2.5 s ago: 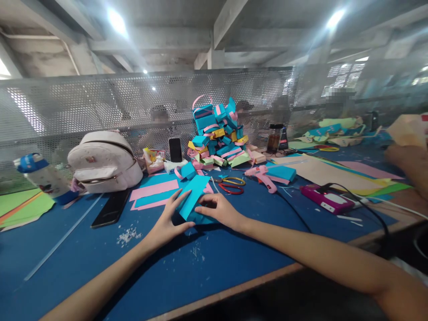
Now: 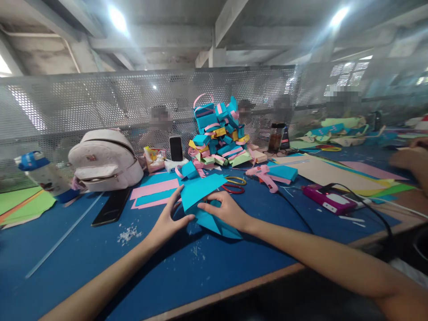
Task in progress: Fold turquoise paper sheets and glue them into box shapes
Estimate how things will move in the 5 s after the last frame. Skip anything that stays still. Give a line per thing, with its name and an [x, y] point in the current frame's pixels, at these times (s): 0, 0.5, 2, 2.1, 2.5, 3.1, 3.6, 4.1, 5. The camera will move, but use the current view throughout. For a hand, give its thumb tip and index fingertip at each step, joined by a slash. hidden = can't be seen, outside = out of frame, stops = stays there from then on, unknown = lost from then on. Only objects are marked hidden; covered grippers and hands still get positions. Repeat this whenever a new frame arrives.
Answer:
folded turquoise paper sheet: [201, 196] [200, 197] [180, 185] stops
pink hot glue gun: [262, 174] [262, 174] hidden hidden [229, 188] [210, 189] [208, 188] [209, 187] [217, 184]
left hand: [193, 213]/[182, 184] [194, 211]/[188, 186] [174, 201]/[160, 178] [174, 201]/[159, 178] [176, 204]/[158, 178] [177, 205]/[158, 178] unknown

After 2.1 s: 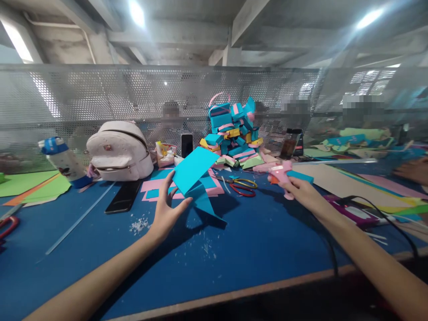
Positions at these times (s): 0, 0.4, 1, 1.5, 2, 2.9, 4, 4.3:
pink hot glue gun: hidden [253, 188] [234, 188] [233, 186] [233, 186] [243, 182] [251, 180] [253, 179]

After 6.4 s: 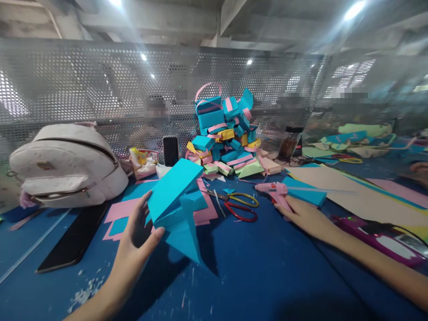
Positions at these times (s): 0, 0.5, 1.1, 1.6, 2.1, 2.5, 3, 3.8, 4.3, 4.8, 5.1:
folded turquoise paper sheet: [177, 203] [175, 205] [168, 201] [175, 204] [177, 209] [182, 224] stops
left hand: [163, 223]/[150, 192] [163, 223]/[152, 193] [158, 225]/[144, 196] [163, 227]/[156, 203] [164, 228]/[160, 206] [164, 229]/[162, 216] [166, 233]/[163, 222] [165, 234]/[165, 225] [164, 235]/[160, 230] [165, 237]/[157, 234] [164, 236]/[157, 234]
right hand: [273, 204]/[280, 209] [259, 218]/[252, 202] [170, 224]/[175, 224] [176, 217]/[178, 221] [177, 215]/[176, 218] [176, 218]/[174, 218] [175, 226]/[174, 228] stops

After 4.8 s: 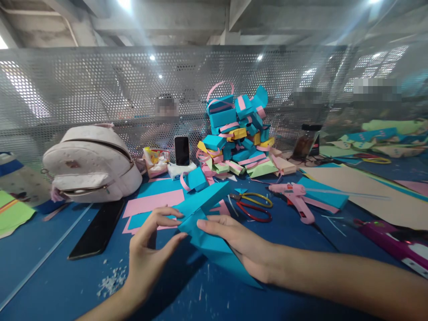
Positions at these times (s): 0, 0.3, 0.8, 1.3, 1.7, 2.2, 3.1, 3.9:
folded turquoise paper sheet: [200, 218] [200, 219] [199, 219] [199, 218] [199, 219] [202, 235] stops
left hand: [184, 232]/[178, 229] [183, 231]/[177, 229] [183, 232]/[177, 229] [183, 231]/[176, 229] [185, 233]/[184, 221] [186, 236]/[193, 224] [186, 239]/[195, 223] [187, 233]/[189, 218]
right hand: [197, 220]/[193, 226] [196, 220]/[193, 226] [196, 221]/[193, 227] [195, 221]/[192, 226] [196, 222]/[194, 227] [196, 224]/[194, 230] [196, 224]/[203, 236] [195, 223]/[195, 221]

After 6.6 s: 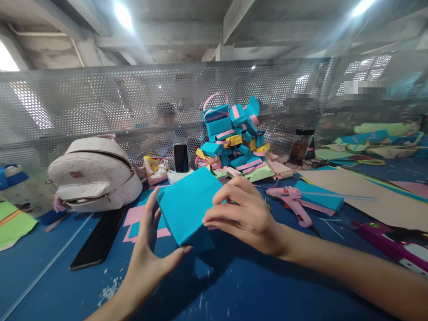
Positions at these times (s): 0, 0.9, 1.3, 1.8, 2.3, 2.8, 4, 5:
folded turquoise paper sheet: [190, 207] [187, 206] [189, 211] [190, 215] [191, 215] [192, 217] [191, 214] [201, 247]
left hand: [191, 241]/[159, 190] [186, 236]/[154, 192] [191, 241]/[159, 196] [192, 244]/[160, 198] [192, 242]/[161, 196] [195, 243]/[165, 197] [192, 246]/[160, 199] [194, 264]/[202, 228]
right hand: [208, 221]/[205, 219] [204, 231]/[200, 225] [201, 239]/[201, 236] [202, 236]/[202, 238] [200, 242]/[199, 239] [198, 247]/[199, 244] [198, 255]/[196, 254] [202, 228]/[206, 228]

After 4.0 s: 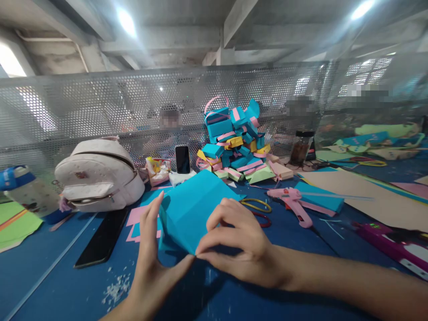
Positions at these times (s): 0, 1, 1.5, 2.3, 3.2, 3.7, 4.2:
folded turquoise paper sheet: [193, 212] [203, 243] [204, 241] [206, 255] [197, 259] [195, 263] [190, 255]
left hand: [194, 243]/[164, 198] [196, 261]/[204, 225] [194, 259]/[214, 239] [201, 260]/[196, 226] [188, 243]/[194, 253] [189, 246]/[194, 256] [177, 231]/[178, 239]
right hand: [200, 250]/[199, 250] [204, 225]/[208, 225] [208, 217]/[208, 215] [203, 225]/[207, 227] [197, 254]/[200, 253] [199, 255]/[205, 256] [201, 236]/[205, 237]

